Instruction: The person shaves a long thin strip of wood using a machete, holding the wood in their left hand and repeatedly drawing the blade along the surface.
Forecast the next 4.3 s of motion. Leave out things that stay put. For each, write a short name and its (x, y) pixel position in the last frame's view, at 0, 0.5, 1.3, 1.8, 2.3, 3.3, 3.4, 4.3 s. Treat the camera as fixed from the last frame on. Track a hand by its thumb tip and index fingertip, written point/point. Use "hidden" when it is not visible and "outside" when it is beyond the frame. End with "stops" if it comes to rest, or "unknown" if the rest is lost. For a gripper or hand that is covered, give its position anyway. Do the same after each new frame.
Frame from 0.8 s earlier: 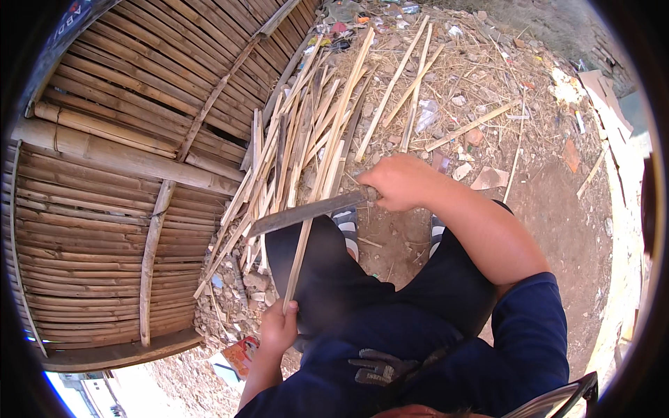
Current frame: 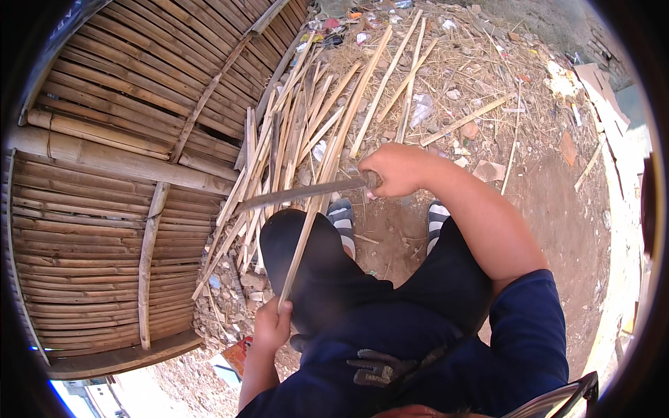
machete with a long dark blade: (311, 190) (340, 120) (327, 186) (331, 178) (333, 176) (332, 184) (359, 96) (332, 180)
long thin pale wood strip: (326, 170) (328, 170) (339, 170) (337, 165) (338, 163) (335, 158) stops
right hand: (374, 192)/(371, 171) (385, 168)/(389, 153) (391, 184)/(392, 163) (396, 182)/(401, 161) (397, 183)/(400, 161) (396, 184)/(400, 161) (407, 143)/(413, 127) (396, 179)/(398, 158)

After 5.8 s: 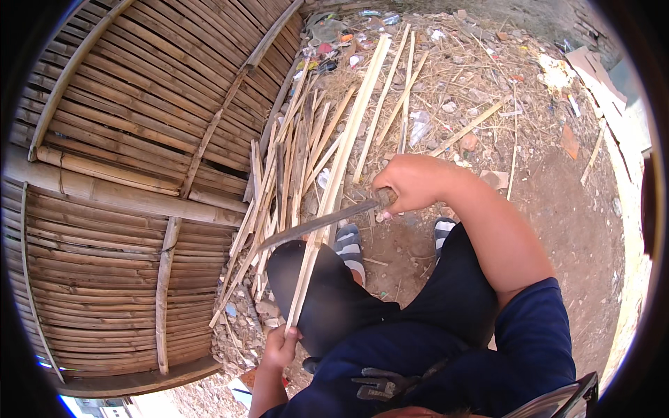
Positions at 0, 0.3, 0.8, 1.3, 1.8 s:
machete with a long dark blade: (328, 219) (349, 126) (357, 116) (335, 172) (333, 196)
long thin pale wood strip: (332, 186) (331, 184) (329, 188) (303, 192) (315, 205)
left hand: (294, 327)/(299, 336) (293, 326)/(299, 335) (294, 326)/(298, 337) (310, 334)/(292, 331) (303, 332)/(285, 331)
right hand: (392, 205)/(391, 184) (400, 163)/(405, 147) (401, 155)/(407, 138) (396, 186)/(397, 167) (393, 208)/(391, 187)

